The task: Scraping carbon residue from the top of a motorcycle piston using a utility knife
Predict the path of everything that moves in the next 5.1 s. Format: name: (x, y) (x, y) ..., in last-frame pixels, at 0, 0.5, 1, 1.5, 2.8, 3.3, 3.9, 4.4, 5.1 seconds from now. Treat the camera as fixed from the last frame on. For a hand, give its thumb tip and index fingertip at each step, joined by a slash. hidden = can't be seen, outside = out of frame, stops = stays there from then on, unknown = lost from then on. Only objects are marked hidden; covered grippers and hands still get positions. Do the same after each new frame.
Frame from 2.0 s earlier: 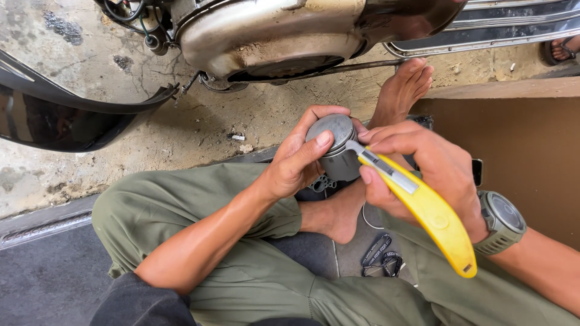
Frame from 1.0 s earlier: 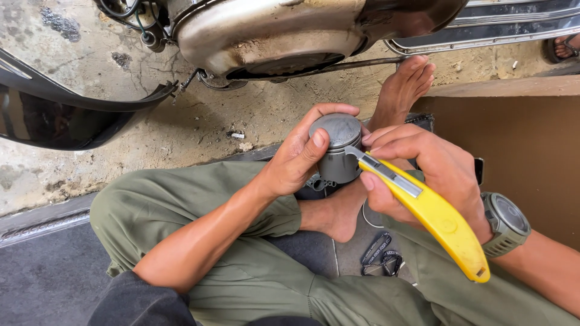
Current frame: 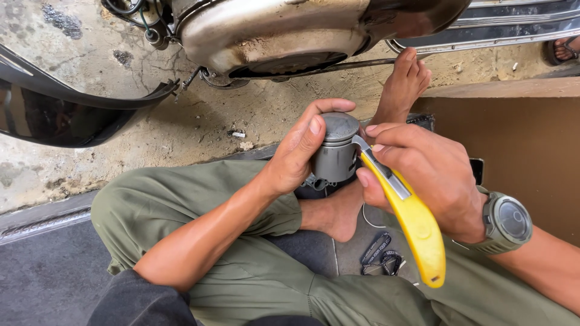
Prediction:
yellow utility knife: (410, 208) (387, 218) (403, 208) (429, 197) (441, 186) (444, 187) (451, 185) (456, 187) (458, 187)
left hand: (319, 120)/(350, 105) (329, 127)/(349, 108) (329, 126)/(351, 109) (318, 124)/(345, 100) (307, 130)/(333, 90) (309, 132)/(334, 90) (310, 136)/(336, 85) (309, 132)/(338, 93) (309, 131)/(343, 97)
right hand: (361, 173)/(379, 155) (339, 183)/(362, 164) (346, 183)/(366, 161) (363, 168)/(382, 149) (369, 171)/(378, 133) (371, 174)/(378, 137) (375, 168)/(383, 134) (377, 168)/(384, 135) (380, 172)/(386, 137)

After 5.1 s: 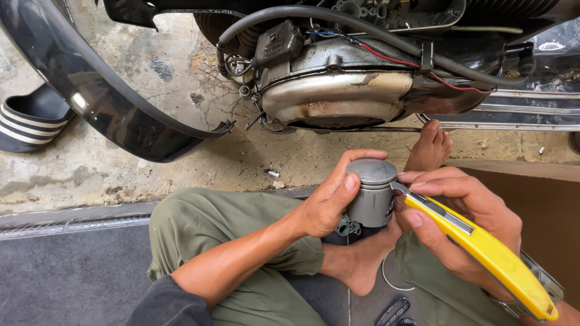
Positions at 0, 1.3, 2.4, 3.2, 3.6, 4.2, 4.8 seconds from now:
grey metal piston: (371, 192) (374, 196) (372, 199) (365, 207) (365, 208) (364, 204) (364, 203)
yellow utility knife: (480, 243) (486, 243) (489, 251) (497, 256) (494, 249) stops
left hand: (354, 178)/(381, 154) (381, 223)/(383, 161) (378, 225)/(384, 163) (359, 228)/(388, 173) (360, 226)/(391, 175) (360, 220)/(385, 171) (362, 220)/(385, 170)
right hand: (410, 221)/(418, 192) (415, 219)/(420, 197) (417, 224)/(419, 204) (425, 235)/(424, 212) (418, 232)/(418, 211) (407, 227)/(409, 205) (408, 222)/(411, 204)

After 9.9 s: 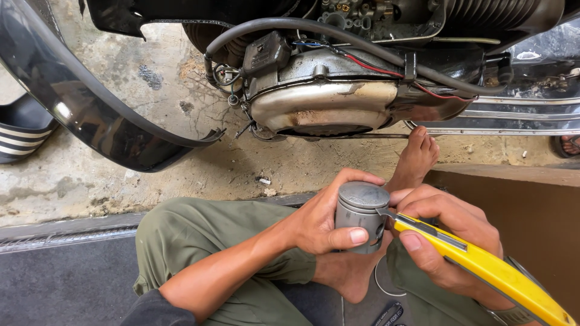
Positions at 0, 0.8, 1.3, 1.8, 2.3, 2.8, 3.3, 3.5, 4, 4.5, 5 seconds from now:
yellow utility knife: (479, 260) (483, 264) (483, 270) (485, 270) (490, 269) (490, 267) (487, 267) (487, 266) (485, 265) (486, 267) (489, 263)
right hand: (404, 239)/(402, 222) (408, 239)/(403, 227) (408, 244)/(401, 231) (411, 247)/(405, 236) (416, 244)/(409, 234) (417, 244)/(411, 232) (413, 244)/(408, 235) (415, 243)/(409, 234) (412, 244)/(406, 233) (414, 246)/(405, 234) (416, 239)/(410, 229)

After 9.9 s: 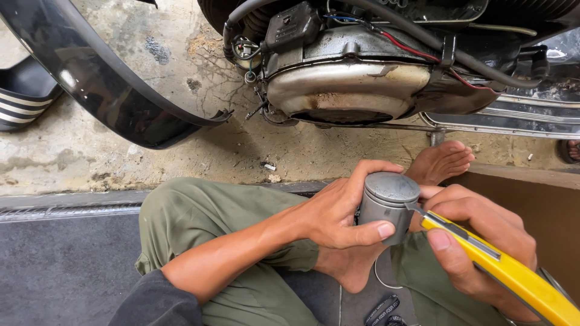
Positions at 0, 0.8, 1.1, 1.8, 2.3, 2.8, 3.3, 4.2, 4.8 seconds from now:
yellow utility knife: (502, 264) (496, 265) (497, 261) (501, 265) (502, 266) (506, 266) (488, 269) (484, 272) (479, 273)
right hand: (431, 237)/(428, 225) (427, 233)/(423, 224) (429, 231)/(429, 221) (428, 230)/(428, 222) (425, 230)/(425, 219) (428, 227)/(427, 218) (416, 235)/(418, 225) (415, 234)/(419, 222) (408, 234)/(415, 224)

